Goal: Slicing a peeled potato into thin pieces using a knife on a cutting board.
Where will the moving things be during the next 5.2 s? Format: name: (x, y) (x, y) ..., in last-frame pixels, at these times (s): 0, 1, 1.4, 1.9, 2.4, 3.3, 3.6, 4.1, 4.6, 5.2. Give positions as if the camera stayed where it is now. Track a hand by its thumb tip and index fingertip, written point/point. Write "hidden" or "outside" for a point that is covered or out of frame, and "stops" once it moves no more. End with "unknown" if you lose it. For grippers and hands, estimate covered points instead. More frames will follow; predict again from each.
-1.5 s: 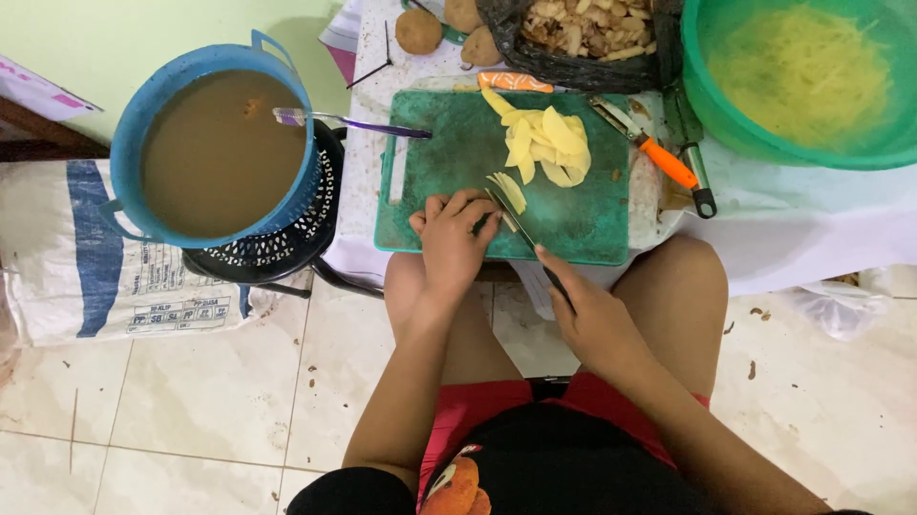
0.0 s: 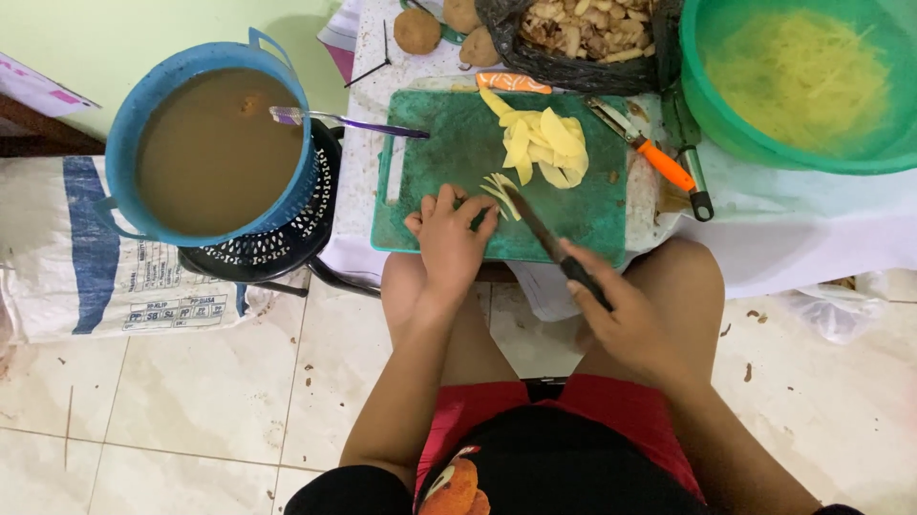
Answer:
black-handled kitchen knife: (557, 250) (565, 242) (832, 77) outside (818, 113) (866, 64) (716, 126) (578, 204) (547, 242) (558, 252)
potato slice cut into thin strips: (503, 196) (526, 183) (792, 19) hidden hidden hidden hidden hidden hidden hidden
potato slice cut into thin strips: hidden hidden hidden hidden hidden hidden hidden (485, 175) (497, 210) (516, 214)
left hand: (493, 202)/(489, 210) (487, 197)/(469, 184) (491, 204)/(473, 184) (496, 205)/(479, 186) (493, 205)/(477, 188) (502, 200)/(484, 182) (520, 155)/(500, 149) (475, 170)/(469, 165) (497, 222)/(488, 195) (520, 236)/(515, 210)
right hand: (573, 288)/(562, 243) (587, 273)/(578, 233) (842, 104)/(846, 80) (916, 98)/outside (823, 136)/(810, 117) (840, 120)/(860, 89) (711, 164)/(726, 135) (583, 236)/(586, 209) (560, 274)/(553, 239) (578, 286)/(564, 247)

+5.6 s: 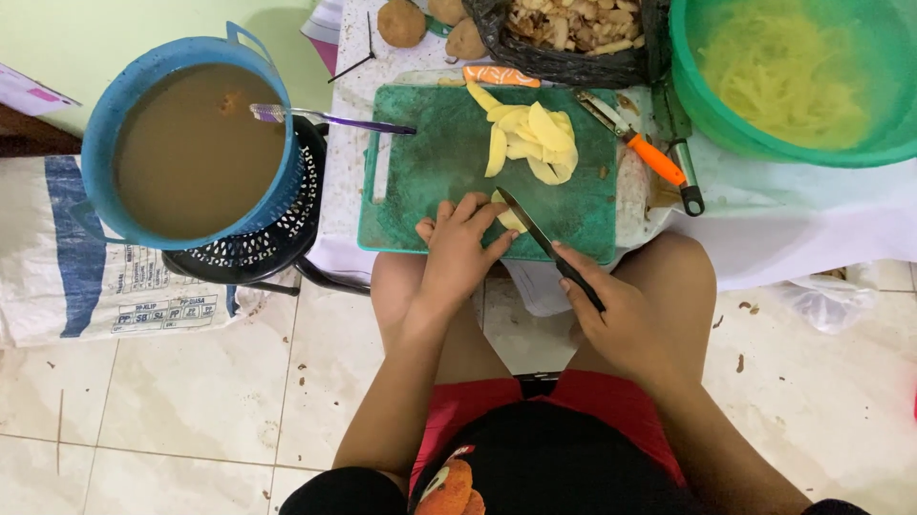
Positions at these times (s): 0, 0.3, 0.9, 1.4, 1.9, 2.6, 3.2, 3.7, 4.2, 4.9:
black-handled kitchen knife: (550, 250) (539, 240) (557, 254) (541, 241) (564, 270) (534, 239) (551, 251) (534, 236) (555, 254) (526, 233)
right hand: (570, 284)/(555, 250) (560, 273)/(544, 236) (581, 292)/(565, 255) (563, 272)/(545, 234) (593, 314)/(576, 278) (554, 270)/(538, 234) (576, 286)/(562, 253) (554, 264)/(538, 233) (583, 294)/(565, 261) (547, 264)/(532, 230)

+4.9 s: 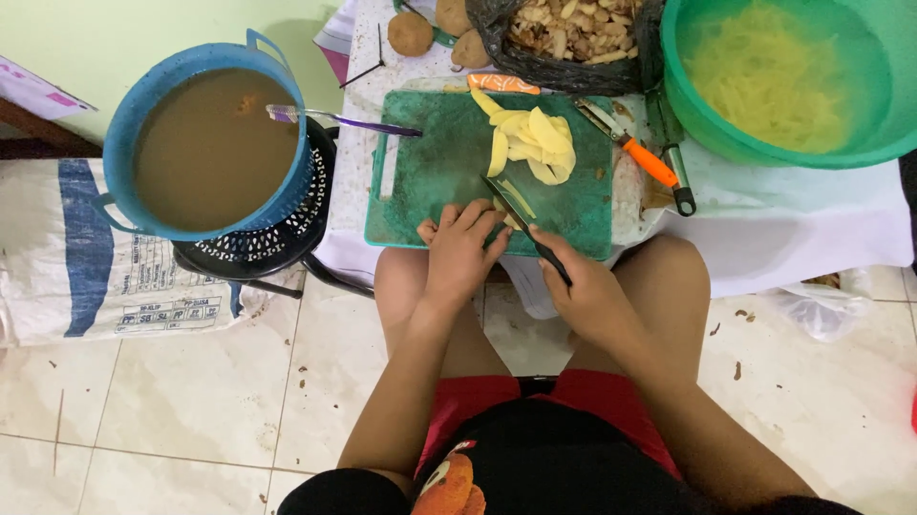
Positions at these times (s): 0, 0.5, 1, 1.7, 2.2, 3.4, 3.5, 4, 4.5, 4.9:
black-handled kitchen knife: (527, 233) (554, 247) (529, 232) (550, 255) (549, 259) (552, 260) (553, 258) (563, 270) (555, 258) (541, 250)
right hand: (548, 263)/(534, 230) (576, 283)/(563, 249) (552, 265)/(536, 232) (572, 290)/(558, 256) (570, 293)/(555, 259) (576, 294)/(559, 259) (577, 289)/(559, 255) (586, 304)/(570, 272) (580, 292)/(564, 257) (561, 287)/(545, 250)

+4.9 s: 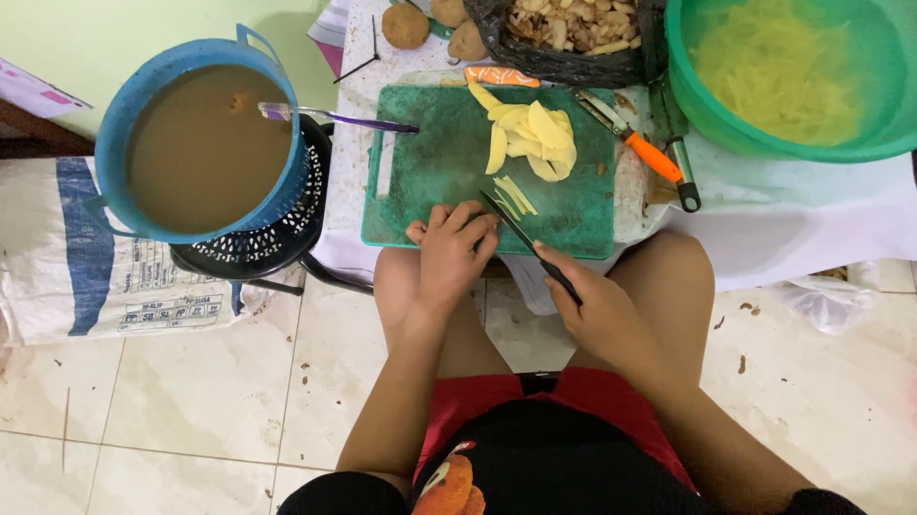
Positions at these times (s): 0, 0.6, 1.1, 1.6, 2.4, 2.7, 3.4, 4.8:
black-handled kitchen knife: (533, 248) (578, 244) (538, 253) (613, 208) (891, 44) (718, 111) (598, 171) (555, 241)
potato slice cut into thin strips: (512, 200) (512, 199) (508, 193) (577, 134) hidden hidden hidden hidden
long yellow potato slice: (497, 149) (497, 149) (497, 149) (497, 149) (497, 149) (497, 149) (496, 147) (476, 155)
left hand: (494, 223)/(499, 222) (500, 219)/(506, 216) (500, 220)/(504, 218) (494, 220)/(484, 187) (489, 220)/(474, 187) (499, 203)/(479, 170) (503, 169)/(484, 163) (470, 145)/(471, 143)
right hand: (554, 285)/(538, 248) (593, 269)/(587, 236) (553, 276)/(550, 246) (638, 241)/(626, 211) (876, 88)/(900, 32) (707, 135)/(717, 88) (607, 206)/(602, 164) (576, 270)/(561, 238)

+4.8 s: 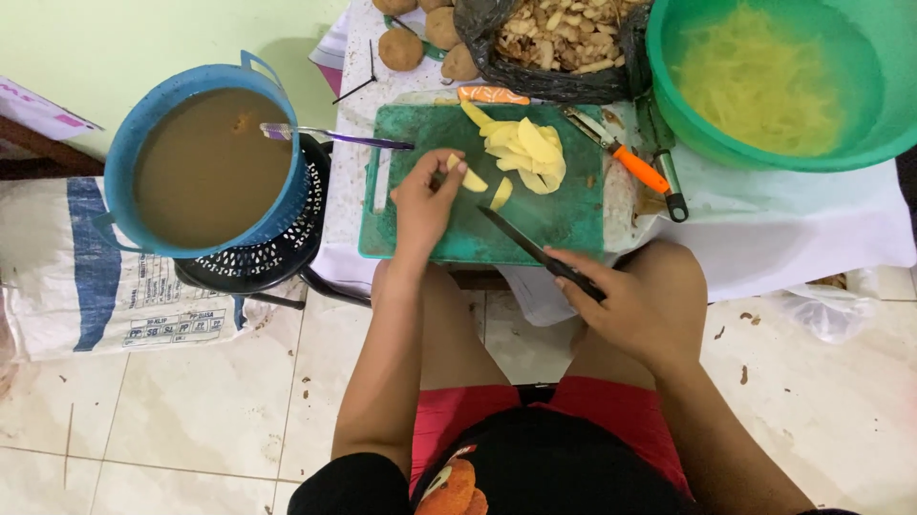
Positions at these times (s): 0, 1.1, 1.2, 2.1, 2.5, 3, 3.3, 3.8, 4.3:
black-handled kitchen knife: (542, 255) (537, 257) (533, 254) (540, 268) (537, 255) (521, 244) (537, 260) (537, 255) (527, 247)
long yellow potato slice: (467, 175) (495, 222) stops
left hand: (461, 165)/(462, 163) (492, 231)/(499, 226) stops
right hand: (563, 282)/(548, 251) (557, 291)/(546, 256) (550, 289)/(539, 248) (559, 297)/(544, 266) (560, 286)/(545, 257) (540, 268)/(525, 244) (562, 296)/(549, 272) (561, 288)/(544, 257) (553, 275)/(533, 246)

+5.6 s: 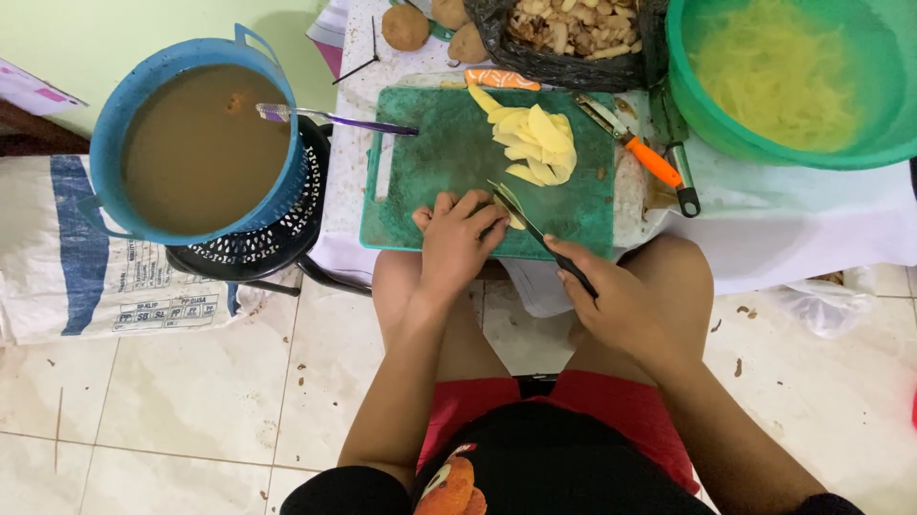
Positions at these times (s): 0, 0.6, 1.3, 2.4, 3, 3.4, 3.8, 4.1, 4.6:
black-handled kitchen knife: (543, 240) (567, 271) (546, 247) (548, 249) (564, 271) (549, 249) (525, 237) (566, 279) (550, 259)
right hand: (565, 275)/(548, 241) (593, 303)/(573, 273) (566, 279)/(553, 246) (568, 270)/(552, 245) (586, 302)/(569, 270) (570, 281)/(553, 246) (543, 267)/(528, 231) (586, 312)/(569, 275) (571, 291)/(553, 255)

